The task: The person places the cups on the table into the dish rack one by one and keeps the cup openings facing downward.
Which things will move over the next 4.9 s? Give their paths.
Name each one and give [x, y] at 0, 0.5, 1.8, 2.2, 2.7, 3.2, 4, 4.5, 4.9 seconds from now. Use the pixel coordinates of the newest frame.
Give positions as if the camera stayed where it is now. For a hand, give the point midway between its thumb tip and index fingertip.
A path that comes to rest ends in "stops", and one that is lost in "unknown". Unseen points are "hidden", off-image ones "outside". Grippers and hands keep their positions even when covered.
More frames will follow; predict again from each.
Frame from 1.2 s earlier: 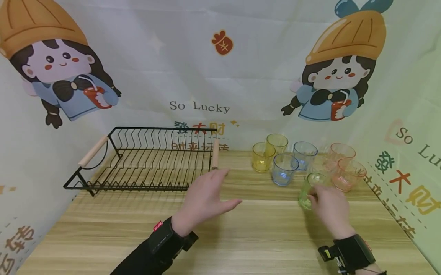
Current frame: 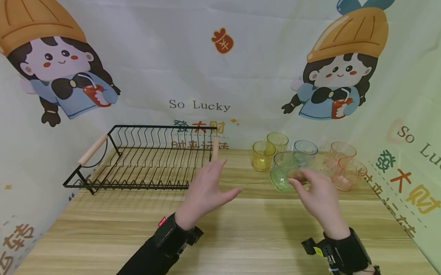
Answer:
green glass cup: [291, 173] [277, 169] [255, 170] [253, 170] [251, 170] [241, 169] [219, 167] [203, 160] [190, 154]
left hand: [228, 171] [232, 172] [240, 172] [239, 172] [236, 170] [226, 168] [206, 165] [192, 157] [182, 149]
right hand: [279, 177] [268, 174] [254, 176] [254, 176] [253, 175] [259, 174] [270, 179] [280, 182] [285, 184]

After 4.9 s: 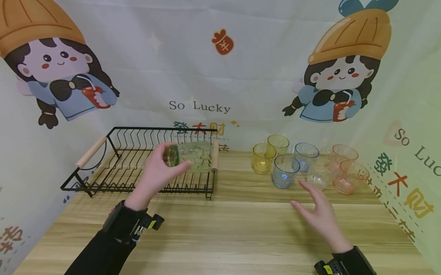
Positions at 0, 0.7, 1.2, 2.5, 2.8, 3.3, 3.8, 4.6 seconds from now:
green glass cup: [189, 157] [175, 142] [168, 135] [133, 136] [129, 136] [128, 138] [126, 140] [125, 141]
left hand: [181, 152] [166, 135] [161, 129] [130, 133] [128, 133] [128, 135] [129, 140] [127, 140]
right hand: [285, 188] [289, 189] [292, 190] [299, 189] [301, 186] [302, 184] stops

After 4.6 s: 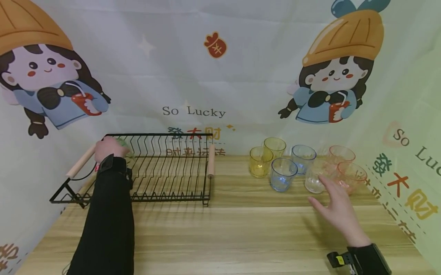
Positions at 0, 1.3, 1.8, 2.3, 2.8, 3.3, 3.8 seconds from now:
left hand: [120, 147] [131, 135] [138, 134] [143, 136] [150, 136] [155, 144] [162, 155]
right hand: [301, 184] [297, 172] [294, 170] [291, 168] [287, 168] [285, 169] [279, 170]

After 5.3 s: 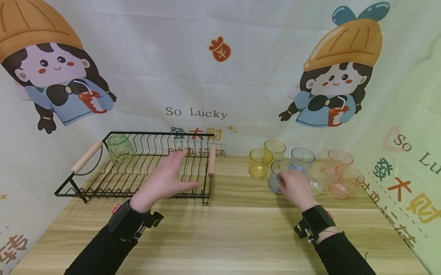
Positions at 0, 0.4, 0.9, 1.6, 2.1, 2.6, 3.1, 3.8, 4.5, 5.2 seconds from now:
blue glass cup: [281, 176] [284, 179] [281, 177] [272, 170] [264, 167] [257, 163] [252, 161] [247, 162] stops
left hand: [191, 164] [194, 165] [198, 166] [204, 163] [210, 163] [214, 164] [219, 161] [225, 160] stops
right hand: [270, 177] [272, 179] [270, 179] [263, 175] [259, 174] [255, 171] [251, 171] stops

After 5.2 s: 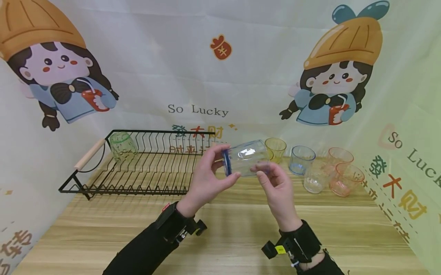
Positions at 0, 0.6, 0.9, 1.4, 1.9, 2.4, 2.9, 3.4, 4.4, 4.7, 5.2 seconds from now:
blue glass cup: [245, 159] [236, 158] [232, 156] [222, 154] [209, 152] [202, 150] [190, 145] [185, 141] [170, 135] [163, 135] [156, 138]
left hand: [229, 159] [221, 157] [217, 156] [208, 152] [199, 149] [193, 146] [182, 139] [177, 134] [164, 127] [159, 126] [154, 128]
right hand: [249, 167] [253, 165] [256, 165] [261, 166] [268, 168] [275, 169] [281, 172] [286, 174] [294, 175] stops

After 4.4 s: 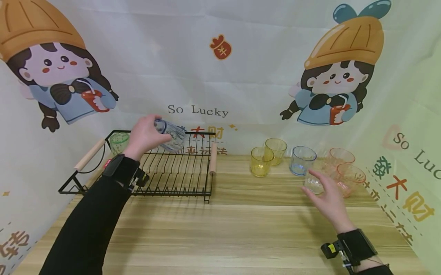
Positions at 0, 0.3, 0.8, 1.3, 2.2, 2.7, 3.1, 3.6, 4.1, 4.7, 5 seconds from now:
blue glass cup: [170, 135] [163, 135] [156, 138] [151, 140] [150, 144] stops
left hand: [164, 127] [159, 127] [154, 129] [149, 131] [149, 137] [149, 140] [150, 140] [151, 141] [151, 140] [152, 137] [153, 136]
right hand: [295, 176] [296, 176] [299, 176] [299, 176] [304, 173] [303, 174] [304, 173] [308, 170] stops

